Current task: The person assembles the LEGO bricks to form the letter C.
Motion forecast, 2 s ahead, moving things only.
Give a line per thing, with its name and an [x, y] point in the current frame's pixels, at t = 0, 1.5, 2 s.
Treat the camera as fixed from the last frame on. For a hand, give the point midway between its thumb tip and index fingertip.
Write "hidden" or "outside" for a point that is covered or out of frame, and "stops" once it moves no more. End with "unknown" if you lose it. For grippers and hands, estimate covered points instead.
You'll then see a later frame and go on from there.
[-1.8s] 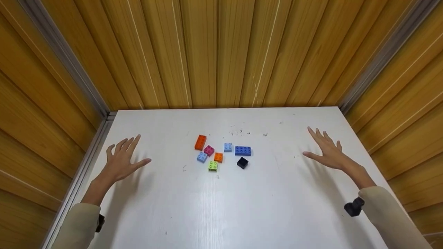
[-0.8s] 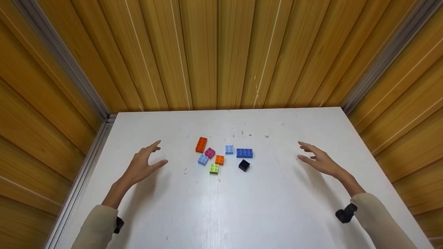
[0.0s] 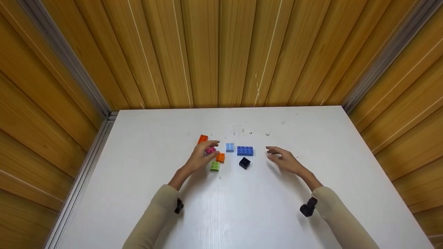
left hand: [222, 150] [245, 152] [243, 156]
right hand: [271, 154] [255, 153] [253, 156]

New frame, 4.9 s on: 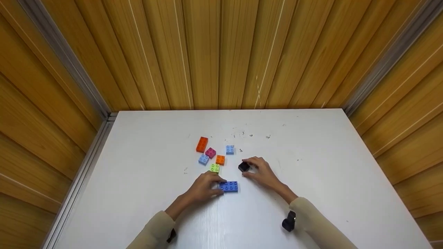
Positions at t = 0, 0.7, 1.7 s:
black square LEGO brick: [244, 167] [247, 171] [238, 183]
right hand: [246, 169] [249, 174] [241, 188]

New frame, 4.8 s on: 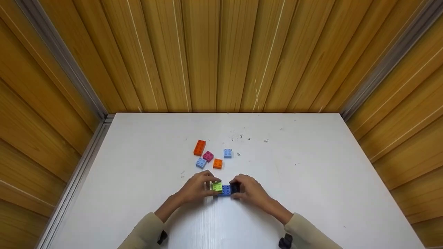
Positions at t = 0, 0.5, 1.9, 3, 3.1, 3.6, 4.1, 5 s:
light blue square LEGO brick: [201, 163] [201, 163] [201, 163] [204, 169] [207, 170] [215, 182] [215, 186] [215, 186]
left hand: [223, 190] [221, 191] [217, 177] [210, 171] [213, 172] [220, 184] [219, 189] [220, 188]

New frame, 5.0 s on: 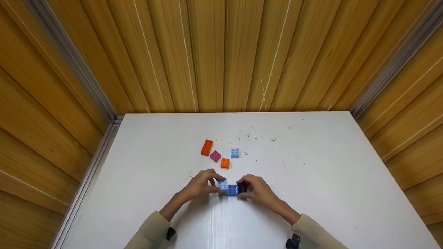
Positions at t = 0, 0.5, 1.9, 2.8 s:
left hand: [228, 188] [228, 188] [230, 170] [228, 171]

